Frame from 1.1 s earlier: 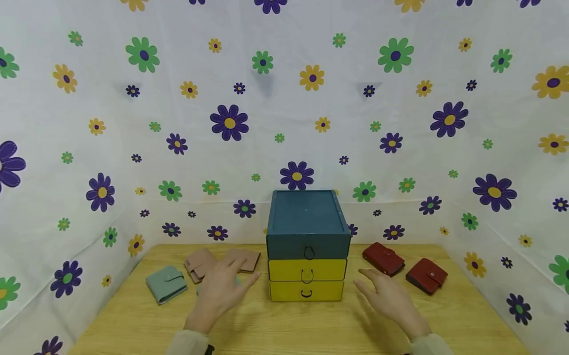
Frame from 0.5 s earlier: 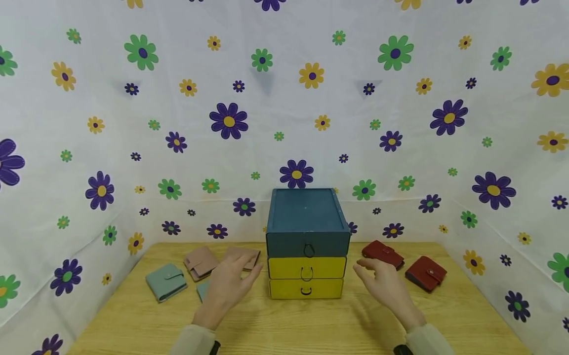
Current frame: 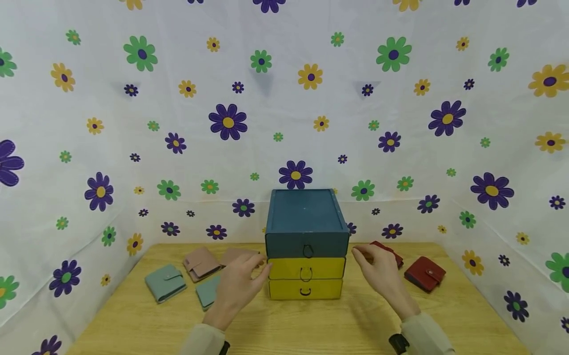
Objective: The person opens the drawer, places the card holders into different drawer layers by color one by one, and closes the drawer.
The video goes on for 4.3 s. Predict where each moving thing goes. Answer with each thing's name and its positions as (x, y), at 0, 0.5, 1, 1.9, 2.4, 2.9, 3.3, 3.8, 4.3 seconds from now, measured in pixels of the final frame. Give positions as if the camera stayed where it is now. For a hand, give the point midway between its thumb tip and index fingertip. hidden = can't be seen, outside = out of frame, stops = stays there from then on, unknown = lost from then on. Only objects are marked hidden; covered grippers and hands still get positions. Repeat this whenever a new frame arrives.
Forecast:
dark teal drawer: (308, 245) (308, 245) (308, 245) (306, 244) (305, 245) (306, 248) (307, 253) (307, 258) (308, 261)
left hand: (263, 257) (283, 257) (298, 257) (299, 255) (297, 257) (297, 262) (299, 268) (299, 275) (299, 278)
right hand: (340, 245) (340, 225) (329, 218) stops

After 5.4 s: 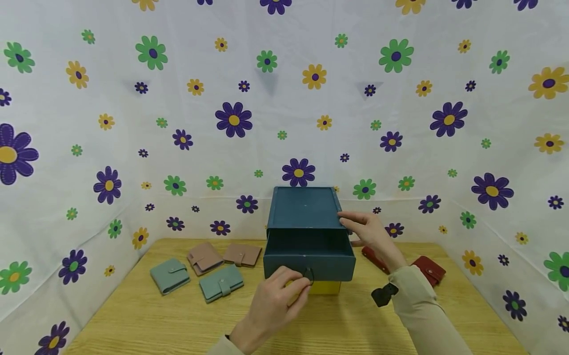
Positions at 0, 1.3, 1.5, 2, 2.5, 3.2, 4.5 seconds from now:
left hand: (300, 281) (302, 291) (301, 291) (297, 284) (279, 275) (251, 265) (231, 269)

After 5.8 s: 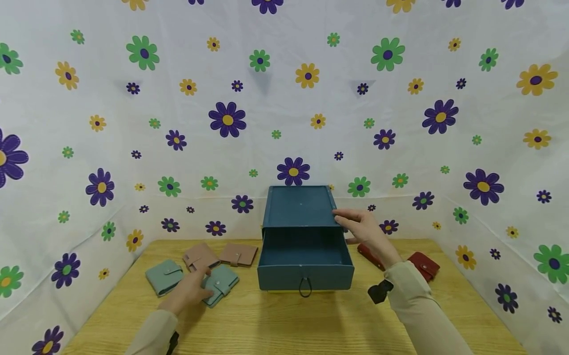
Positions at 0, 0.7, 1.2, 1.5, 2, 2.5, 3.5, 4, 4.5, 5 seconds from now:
mint green card holder: (220, 284) (218, 285) (217, 279) (217, 268) (219, 248) (225, 231) (259, 216) (281, 228) (298, 244) (310, 249)
left hand: (209, 276) (201, 273) (201, 267) (201, 259) (201, 239) (205, 225) (233, 210) (254, 215) (277, 222) (288, 227)

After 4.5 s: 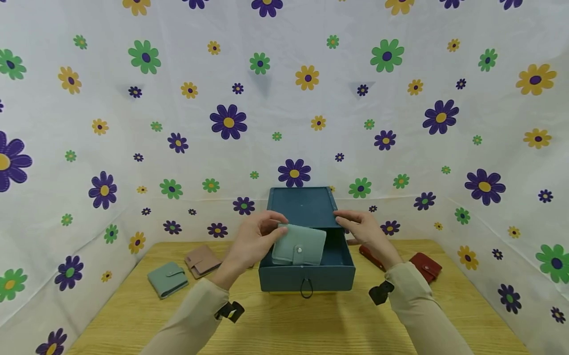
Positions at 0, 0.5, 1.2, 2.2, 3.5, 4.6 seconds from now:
mint green card holder: (299, 246) (311, 250) (314, 259) stops
left hand: (278, 223) (289, 228) (281, 224) (250, 228) (208, 257) (178, 274)

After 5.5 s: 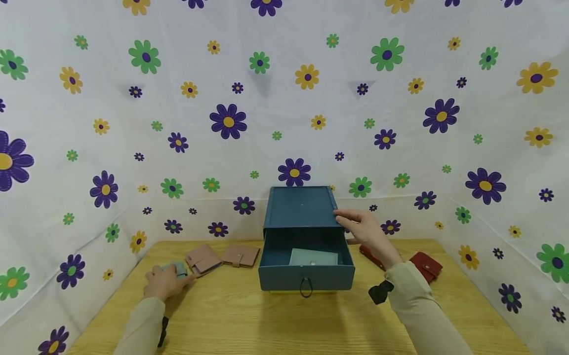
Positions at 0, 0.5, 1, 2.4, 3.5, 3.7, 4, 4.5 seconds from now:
mint green card holder: (173, 270) (175, 273) (178, 275) (180, 260) (203, 246) (211, 242) (216, 238) (227, 233)
left hand: (183, 266) (179, 271) (177, 272) (179, 260) (202, 246) (209, 242) (214, 238) (223, 233)

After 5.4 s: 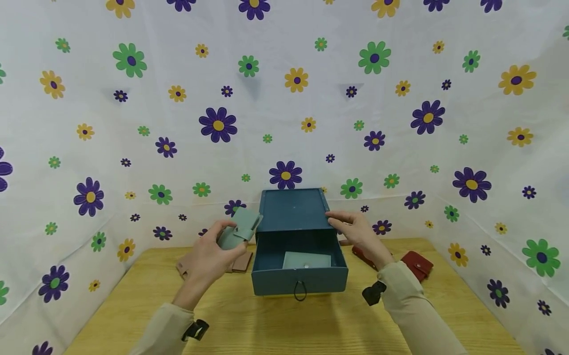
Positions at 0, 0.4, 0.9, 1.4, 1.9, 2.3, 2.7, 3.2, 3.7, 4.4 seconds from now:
mint green card holder: (241, 229) (255, 228) (273, 232) (289, 243) (297, 255) (293, 257) stops
left hand: (235, 231) (248, 230) (264, 234) (277, 243) (284, 243) (281, 239) (280, 241) (275, 248) (275, 255) (284, 274)

